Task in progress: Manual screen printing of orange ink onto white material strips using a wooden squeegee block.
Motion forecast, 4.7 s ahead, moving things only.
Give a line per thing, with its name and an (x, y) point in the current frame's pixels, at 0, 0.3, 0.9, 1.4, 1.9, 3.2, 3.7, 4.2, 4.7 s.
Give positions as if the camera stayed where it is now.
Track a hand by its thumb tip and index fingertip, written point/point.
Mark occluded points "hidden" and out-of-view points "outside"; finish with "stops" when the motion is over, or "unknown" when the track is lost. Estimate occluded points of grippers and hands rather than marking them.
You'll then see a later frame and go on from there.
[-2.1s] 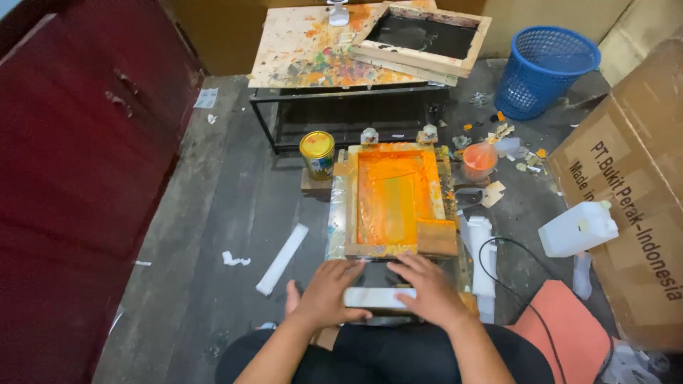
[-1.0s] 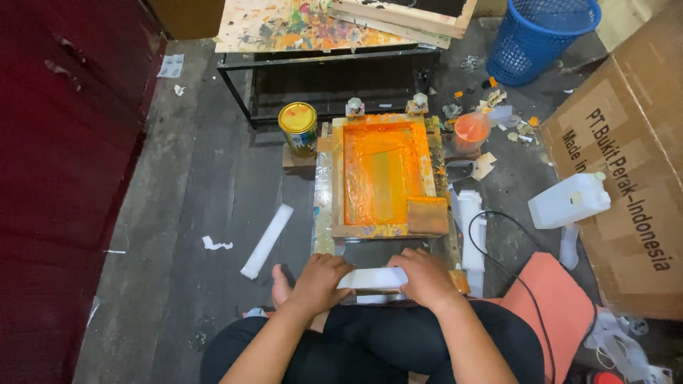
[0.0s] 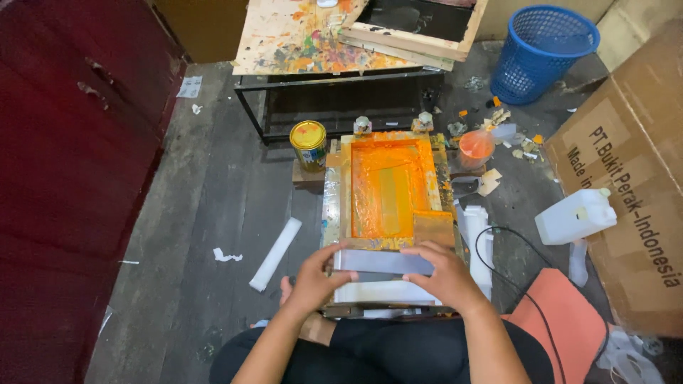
translucent white strip: (384, 261) (382, 253) (381, 234) (396, 257) (411, 258) (394, 253) (375, 250) (354, 245) (345, 242)
left hand: (361, 278)/(349, 242) (341, 247)/(335, 232) (337, 236)/(331, 228) (352, 247)/(349, 245) (365, 258)/(363, 252) (348, 245)/(347, 235) (328, 240)/(331, 232) (308, 237)/(312, 230) (300, 230)/(302, 224)
right hand: (406, 275)/(400, 251) (398, 271)/(401, 241) (407, 241)/(406, 227) (375, 259)/(365, 246) (382, 255)/(371, 247) (387, 248)/(382, 256) (388, 250)/(382, 247) (393, 248)/(386, 240) (394, 248)/(387, 239)

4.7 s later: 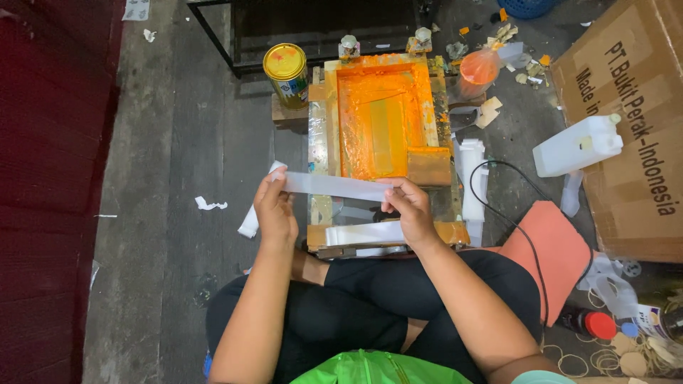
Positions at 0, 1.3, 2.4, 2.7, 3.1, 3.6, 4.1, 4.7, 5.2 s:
translucent white strip: (334, 186) (297, 222) (324, 223) (328, 224) (348, 215) (381, 199) (397, 187) (387, 179) (382, 181)
left hand: (284, 175)/(285, 168) (358, 206)/(355, 173) (355, 208)/(372, 191) (352, 205)/(372, 189) (349, 204)/(368, 186) (344, 201)/(366, 186) (349, 192)/(355, 191) (331, 184)/(332, 180) (324, 188)/(334, 184)
right hand: (388, 190)/(379, 180) (358, 220)/(350, 214) (365, 217)/(367, 220) (380, 212)/(382, 212) (398, 205)/(400, 206) (430, 191)/(432, 193) (448, 182)/(450, 179) (437, 181)/(443, 178) (437, 175)/(440, 175)

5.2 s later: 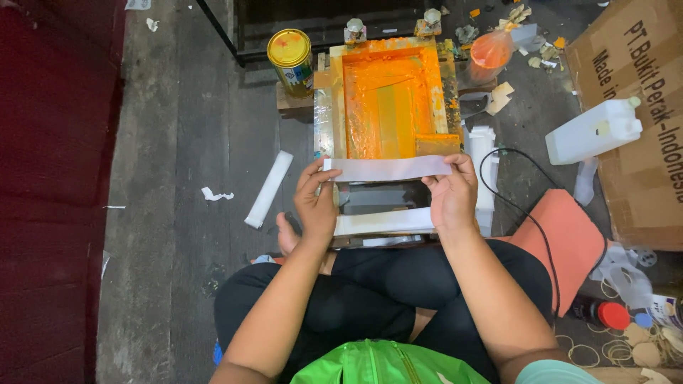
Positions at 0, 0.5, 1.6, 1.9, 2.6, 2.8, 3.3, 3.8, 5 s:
translucent white strip: (388, 169) (389, 169) (399, 172) (416, 183) (432, 195) (433, 195) (419, 195) (408, 191) (349, 177)
left hand: (329, 177)/(339, 172) (328, 187)/(332, 165) (343, 179)/(340, 166) (358, 185)/(358, 171) (361, 195)/(376, 189) (361, 195)/(375, 189) (359, 178)/(363, 189) (361, 185)/(349, 183) (305, 164)/(294, 161)
right hand: (446, 163)/(449, 162) (451, 167)/(449, 166) (426, 165)/(423, 155) (407, 178)/(403, 161) (385, 192)/(381, 175) (384, 195)/(378, 179) (383, 195)/(377, 178) (386, 191)/(382, 174) (392, 186)/(389, 169)

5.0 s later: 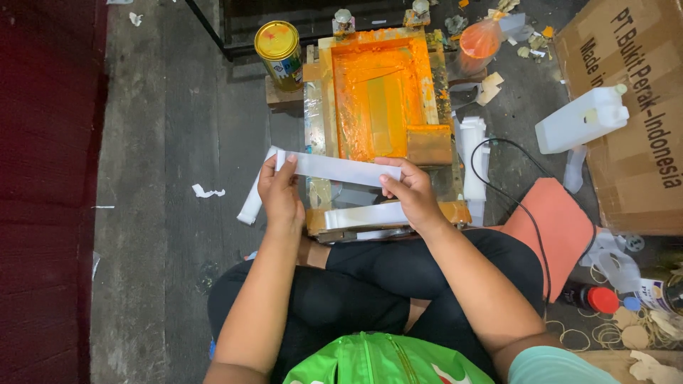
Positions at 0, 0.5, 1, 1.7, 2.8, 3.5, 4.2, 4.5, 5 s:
translucent white strip: (339, 170) (335, 169) (332, 166) (327, 174) (325, 184) (325, 184) (330, 179) (336, 174) (344, 169)
left hand: (294, 157)/(284, 154) (289, 156)/(280, 154) (283, 155)/(276, 153) (323, 168)/(334, 146) (361, 184)/(369, 173) (362, 185)/(370, 173) (351, 165)/(349, 161) (330, 164)/(343, 156) (310, 161)/(324, 152)
right hand: (382, 177)/(379, 160) (384, 176)/(379, 160) (386, 176)/(381, 163) (382, 179)/(378, 170) (366, 194)/(361, 191) (361, 195)/(360, 198) (375, 183)/(377, 186) (384, 178)/(385, 178) (393, 173)/(392, 173)

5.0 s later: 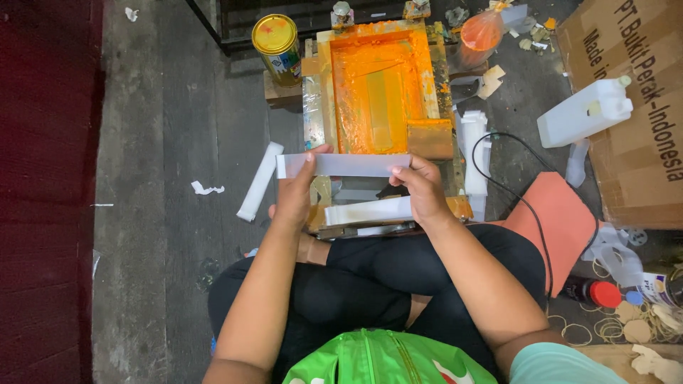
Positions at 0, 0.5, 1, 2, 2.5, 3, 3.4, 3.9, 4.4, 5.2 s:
translucent white strip: (344, 165) (348, 165) (350, 164) (353, 166) (368, 174) (376, 168) (398, 153) (392, 169) (383, 193) (377, 216)
left hand: (308, 157)/(323, 148) (306, 150)/(315, 143) (304, 150)/(310, 146) (307, 149)/(312, 146) (322, 155)/(327, 153) (326, 158)/(330, 156) (348, 172)/(351, 172) (390, 220)/(391, 219) (384, 229)/(384, 228) (370, 237)/(374, 235)
right hand: (393, 169)/(392, 168) (399, 169)/(396, 167) (401, 170)/(397, 166) (383, 182)/(384, 180) (371, 183)/(371, 181) (378, 181)/(386, 169) (400, 159)/(403, 162) (396, 159)/(399, 161) (405, 166)/(400, 133) (406, 139)/(406, 126)

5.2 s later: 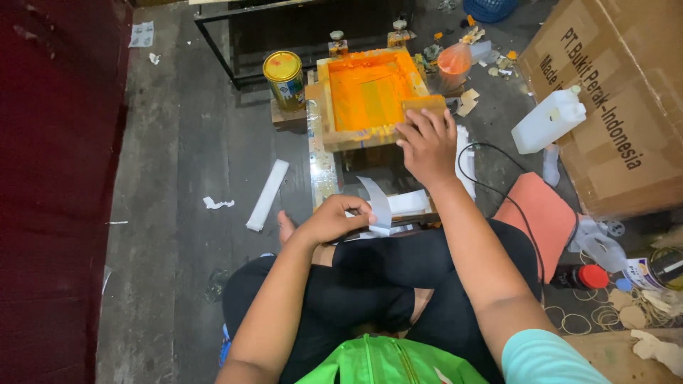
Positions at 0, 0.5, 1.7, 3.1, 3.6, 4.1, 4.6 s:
translucent white strip: (379, 201) (365, 148) (370, 146) hidden hidden hidden hidden
wooden screen frame with orange ink: (376, 97) (373, 72) (373, 81) (371, 112) stops
wooden squeegee block: (424, 107) (440, 34) (429, 29) (427, 133) (381, 81) (395, 123) (396, 96)
left hand: (374, 220)/(377, 218) (363, 165)/(363, 164) (397, 186)/(381, 164) (363, 190)/(338, 167) (357, 146)/(332, 120) (363, 186)/(336, 158) (357, 170)/(334, 150)
right hand: (399, 139)/(398, 128) (400, 102)/(400, 86) (399, 120)/(400, 96) (412, 156)/(401, 149) (385, 119)/(371, 107) (383, 144)/(376, 138) (391, 123)/(384, 125)

